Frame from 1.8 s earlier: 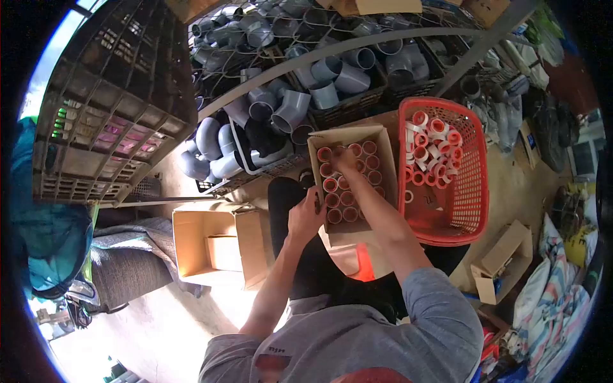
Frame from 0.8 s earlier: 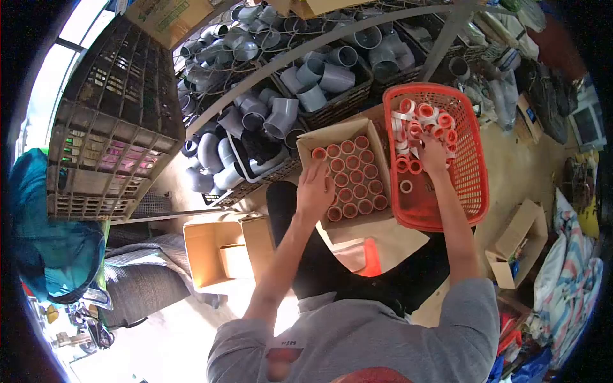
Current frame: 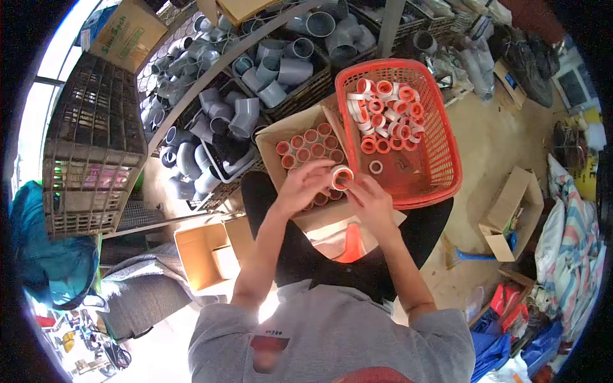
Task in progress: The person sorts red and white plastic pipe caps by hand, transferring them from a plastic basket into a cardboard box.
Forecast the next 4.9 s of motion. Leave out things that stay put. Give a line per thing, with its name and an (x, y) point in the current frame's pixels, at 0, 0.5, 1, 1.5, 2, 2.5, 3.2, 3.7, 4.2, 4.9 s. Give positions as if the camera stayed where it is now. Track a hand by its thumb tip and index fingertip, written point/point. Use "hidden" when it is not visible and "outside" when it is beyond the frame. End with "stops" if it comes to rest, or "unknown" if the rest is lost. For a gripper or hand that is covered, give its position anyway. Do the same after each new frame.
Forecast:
red and white cap: (342, 177) (315, 175) hidden hidden hidden hidden hidden hidden hidden hidden
red and white cap: hidden hidden hidden (392, 118) (367, 125) (309, 168) hidden hidden hidden hidden
red and white cap: hidden hidden hidden hidden hidden (406, 162) (406, 162) (404, 157) (306, 142) hidden
left hand: (329, 173)/(334, 165) (313, 172)/(317, 169) (310, 139)/(311, 136) (396, 132)/(389, 124) (360, 124)/(358, 114) (308, 164)/(307, 162) (397, 151)/(400, 143) (404, 159)/(406, 158) (311, 150)/(303, 134) (322, 133)/(319, 131)
right hand: (351, 193)/(349, 180) (396, 182)/(399, 172) (392, 180)/(395, 177) (392, 180)/(396, 180) stops

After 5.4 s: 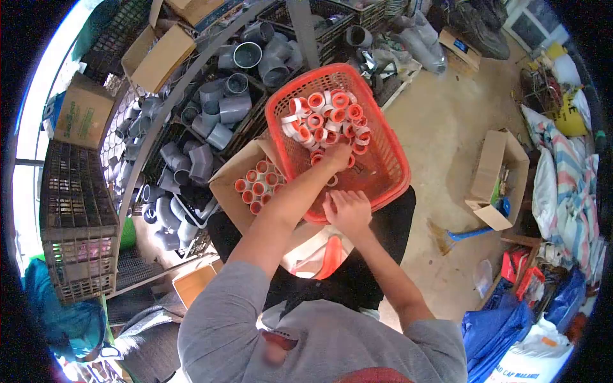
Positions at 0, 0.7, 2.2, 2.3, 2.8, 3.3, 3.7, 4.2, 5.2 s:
red and white cap: (345, 143) (274, 164) hidden hidden hidden hidden hidden hidden hidden
red and white cap: hidden hidden hidden hidden hidden hidden (296, 186) (264, 208) hidden
red and white cap: hidden hidden hidden hidden hidden hidden hidden (312, 236) (302, 222)
red and white cap: hidden hidden hidden hidden hidden hidden (304, 170) (322, 223) (315, 206)
left hand: (344, 158)/(346, 154) (275, 166)/(271, 159) (264, 177)/(260, 166) (267, 171)/(262, 161) (296, 242)/(293, 227) (272, 245)/(271, 235) (261, 224)/(262, 214) (255, 203)/(257, 198) (275, 211)/(284, 205)
right hand: (329, 196)/(336, 200) (327, 197)/(332, 197) (327, 194)/(332, 198) (328, 194)/(334, 192) (328, 147)/(322, 132) (318, 136)/(321, 128) (300, 192)/(302, 177) (318, 242)/(320, 226) (311, 225)/(311, 211)

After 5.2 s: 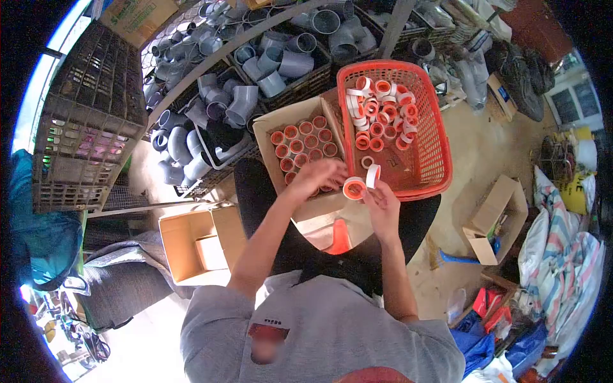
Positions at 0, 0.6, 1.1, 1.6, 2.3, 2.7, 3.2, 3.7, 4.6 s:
red and white cap: (354, 188) (311, 142) hidden hidden hidden hidden hidden hidden hidden
red and white cap: (374, 176) (374, 182) (364, 181) (316, 140) hidden hidden hidden hidden hidden
red and white cap: hidden hidden hidden hidden hidden hidden hidden (339, 173) (362, 180)
left hand: (336, 168)/(341, 166) (319, 157)/(315, 150) (332, 159)/(332, 154) (320, 148)/(318, 138) (310, 147)/(310, 145) (309, 157)/(310, 150) (304, 158)/(305, 153) (327, 173)/(327, 160) (311, 133)/(311, 122)
right hand: (364, 193)/(367, 180) (366, 198)/(370, 186) (359, 200)/(363, 188) (358, 190)/(363, 173) (377, 144)/(380, 139) (367, 143)/(375, 134) (367, 135)/(374, 134) (343, 169)/(339, 158) (359, 176)/(363, 169)

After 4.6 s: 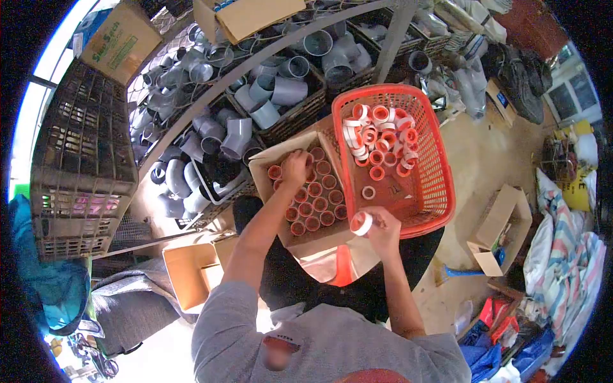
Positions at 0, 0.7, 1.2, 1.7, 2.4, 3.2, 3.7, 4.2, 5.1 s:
red and white cap: (361, 223) (360, 220) (336, 207) hidden hidden hidden hidden hidden hidden
left hand: (309, 166)/(307, 155) (344, 205)/(341, 196) (336, 219)/(340, 202) (334, 195)/(331, 186) (322, 173)/(321, 170) (322, 178)/(322, 167) (320, 179)/(319, 174) (336, 171)/(334, 147) (322, 175)/(318, 162)
right hand: (359, 219)/(363, 211) (358, 216)/(363, 208) (345, 215)/(344, 201) (387, 161)/(389, 156) (378, 154)/(388, 152) (374, 149)/(381, 138) (384, 142)/(389, 136) (339, 157)/(335, 149) (384, 162)/(387, 145)

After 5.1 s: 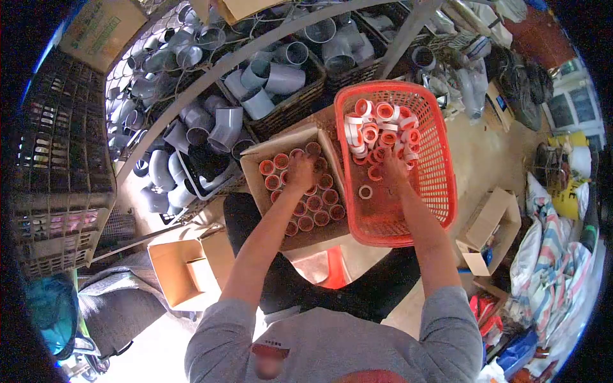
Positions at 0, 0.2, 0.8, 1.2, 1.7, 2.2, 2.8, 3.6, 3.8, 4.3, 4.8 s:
red and white cap: hidden hidden (339, 170) (306, 153) hidden hidden hidden hidden hidden hidden hidden
red and white cap: hidden hidden hidden hidden hidden hidden hidden (370, 201) (346, 247) (326, 217) hidden
red and white cap: hidden hidden hidden hidden hidden hidden hidden (378, 226) (351, 271) (365, 273) (359, 264)
left hand: (318, 173)/(314, 158) (319, 170)/(314, 154) (334, 170)/(335, 154) (302, 152)/(298, 150) (308, 152)/(305, 152) (308, 164)/(304, 157) (309, 171)/(307, 155) (337, 202)/(341, 186) (343, 261)/(348, 233) (332, 226)/(328, 208) (323, 234)/(325, 224)
right hand: (384, 162)/(388, 144) (381, 164)/(386, 153) (353, 169)/(348, 172) (376, 155)/(376, 147) (373, 165)/(374, 155) (379, 156)/(374, 160) (375, 169)/(374, 164) (376, 226)/(375, 208) (350, 273)/(349, 255) (365, 275)/(361, 267) (365, 264)/(367, 253)

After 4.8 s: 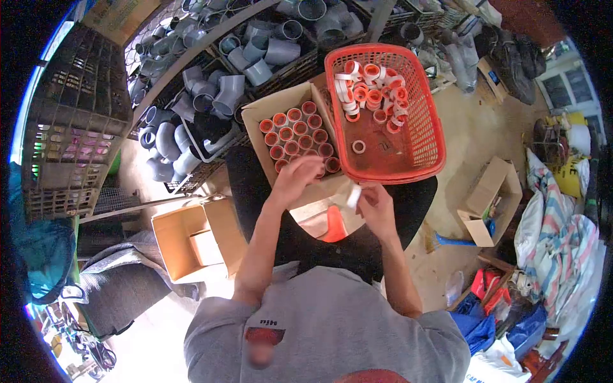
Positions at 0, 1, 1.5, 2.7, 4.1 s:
red and white cap: (353, 196) (311, 155) hidden hidden hidden
red and white cap: hidden hidden hidden (305, 151) (344, 181)
left hand: (316, 166)/(318, 159) (310, 169)/(312, 162) (307, 167)/(308, 163) (310, 162)/(306, 144) (340, 196)/(340, 179)
right hand: (359, 195)/(360, 184) (387, 114)/(392, 104) (398, 124)/(402, 124) (347, 139)/(348, 129) (362, 183)/(349, 169)

